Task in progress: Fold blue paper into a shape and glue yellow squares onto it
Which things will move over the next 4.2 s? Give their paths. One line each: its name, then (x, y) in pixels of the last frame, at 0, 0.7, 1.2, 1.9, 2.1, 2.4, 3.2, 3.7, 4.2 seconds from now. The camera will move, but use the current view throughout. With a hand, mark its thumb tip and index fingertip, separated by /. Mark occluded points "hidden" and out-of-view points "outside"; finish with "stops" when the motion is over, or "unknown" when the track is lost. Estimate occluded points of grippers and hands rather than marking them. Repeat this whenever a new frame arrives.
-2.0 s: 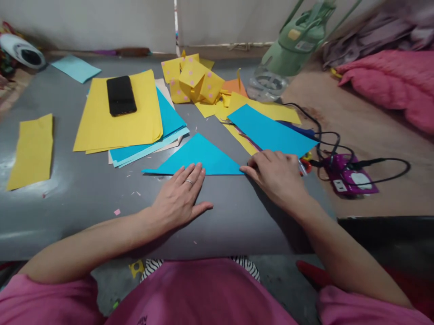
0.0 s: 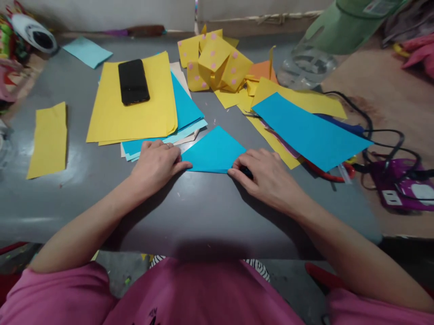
folded blue paper triangle: (215, 152) (216, 151) (217, 151) (219, 151) (220, 153) (218, 155) (219, 197) (225, 200) (241, 137)
left hand: (189, 163)/(174, 164) (218, 211)/(218, 173) (222, 217)/(214, 169) (222, 215)/(215, 168) (213, 216)/(206, 168) (181, 205)/(172, 163) (208, 226)/(215, 207) (179, 175)/(187, 159) (230, 127)/(228, 130)
right hand: (228, 168)/(234, 172) (227, 166)/(234, 171) (240, 165)/(243, 172) (208, 204)/(207, 170) (224, 211)/(225, 168) (244, 208)/(249, 164) (241, 200)/(234, 180) (221, 174)/(228, 171) (254, 101)/(250, 105)

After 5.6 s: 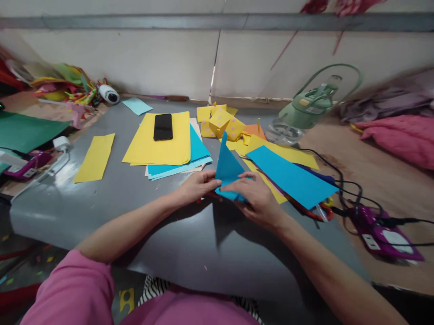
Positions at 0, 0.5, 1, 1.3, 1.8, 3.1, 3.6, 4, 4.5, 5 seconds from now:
folded blue paper triangle: (229, 172) (236, 178) (245, 200) (245, 200) (239, 207) (237, 217) (238, 214) (245, 199) (253, 200) (237, 215)
left hand: (230, 183)/(230, 183) (239, 194)/(232, 194) (234, 206)/(223, 209) (231, 206)/(219, 208) (238, 197)/(220, 204) (238, 194)/(229, 201) (236, 197)/(227, 205) (240, 195)/(231, 184) (240, 208)/(224, 207) (241, 188)/(230, 197)
right hand: (228, 194)/(220, 194) (230, 181)/(231, 175) (240, 173)/(244, 173) (241, 173)/(250, 167) (234, 176)/(239, 174) (231, 184)/(233, 183) (234, 178)/(241, 185) (250, 164)/(259, 173) (252, 161)/(265, 170) (233, 176)/(240, 184)

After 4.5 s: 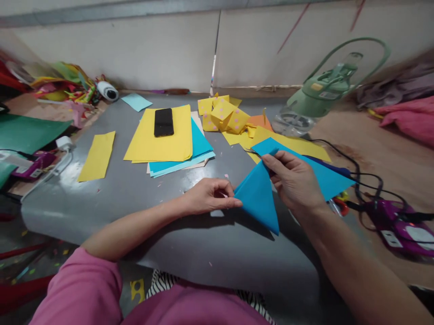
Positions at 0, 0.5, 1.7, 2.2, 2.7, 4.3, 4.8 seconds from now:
folded blue paper triangle: (259, 196) (242, 212) (212, 172) (207, 163) (226, 141) (209, 167) (228, 141)
left hand: (246, 204)/(228, 203) (246, 184)/(234, 193) (206, 148)/(203, 153) (200, 142)/(196, 147) (188, 132)/(219, 148) (213, 156)/(202, 161) (210, 155)/(217, 164)
right hand: (258, 155)/(272, 164) (237, 171)/(245, 179) (217, 197)/(230, 204) (221, 190)/(229, 204) (232, 174)/(235, 185) (238, 173)/(236, 178) (240, 167)/(239, 178)

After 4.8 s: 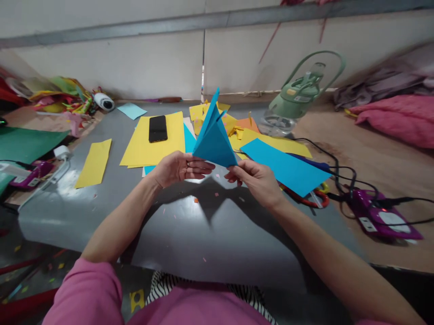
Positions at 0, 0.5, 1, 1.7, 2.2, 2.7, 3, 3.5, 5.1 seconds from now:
folded blue paper triangle: (215, 142) (212, 143) (210, 143) (213, 142) (204, 169) (214, 160) (210, 167) (213, 173) (190, 138)
red and yellow scissors: (317, 197) (317, 197) (317, 197) (317, 197) (317, 197) (317, 197) (317, 197) (293, 184) hidden
left hand: (199, 155)/(207, 163) (207, 150)/(205, 168) (213, 161)/(210, 173) (201, 149)/(198, 158) (205, 165)/(204, 163) (213, 169)/(215, 175) (206, 171)/(209, 181) (206, 177)/(205, 185) (194, 154)/(198, 168)
right hand: (227, 165)/(228, 175) (221, 170)/(226, 179) (220, 170)/(224, 179) (221, 170)/(226, 179) (222, 171)/(229, 181) (214, 175)/(223, 175) (257, 188)/(256, 185) (310, 181)/(308, 182) unknown

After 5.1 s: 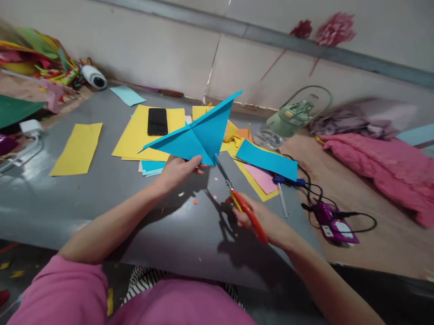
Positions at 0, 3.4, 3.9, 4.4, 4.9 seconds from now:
folded blue paper triangle: (200, 139) (201, 140) (201, 139) (202, 142) (207, 146)
left hand: (201, 156)/(202, 171) (202, 149)/(201, 164) (204, 149)/(203, 160) (204, 151)/(202, 163) (208, 156)/(203, 171)

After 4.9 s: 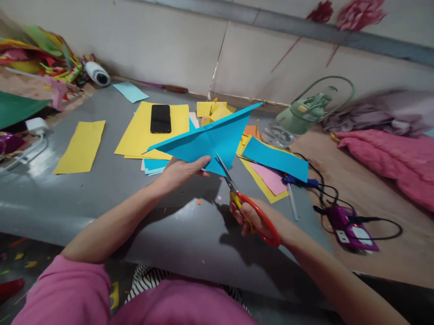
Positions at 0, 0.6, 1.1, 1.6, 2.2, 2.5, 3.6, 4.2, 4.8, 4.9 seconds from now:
folded blue paper triangle: (212, 144) (212, 147) (213, 150) (217, 153) (219, 158) (218, 158) (219, 159) (209, 152) (213, 182) (207, 184)
red and yellow scissors: (242, 201) (241, 203) (240, 199) (240, 196) (240, 195) (239, 194) (240, 196) (256, 200) (278, 202) (278, 202)
left hand: (213, 155)/(208, 170) (213, 157)/(207, 176) (217, 159)/(209, 178) (218, 164)/(211, 181) (221, 167)/(215, 185) (223, 166)/(216, 185) (222, 170)/(218, 186) (213, 163)/(212, 174) (211, 183)/(207, 204) (209, 206)/(199, 219)
right hand: (237, 201)/(237, 215) (237, 200)/(235, 218) (236, 195)/(233, 215) (234, 193)/(233, 213) (234, 189)/(229, 208) (231, 186)/(229, 207) (236, 190)/(229, 208) (242, 203)/(253, 208) (226, 191)/(219, 183) (225, 190)/(218, 187)

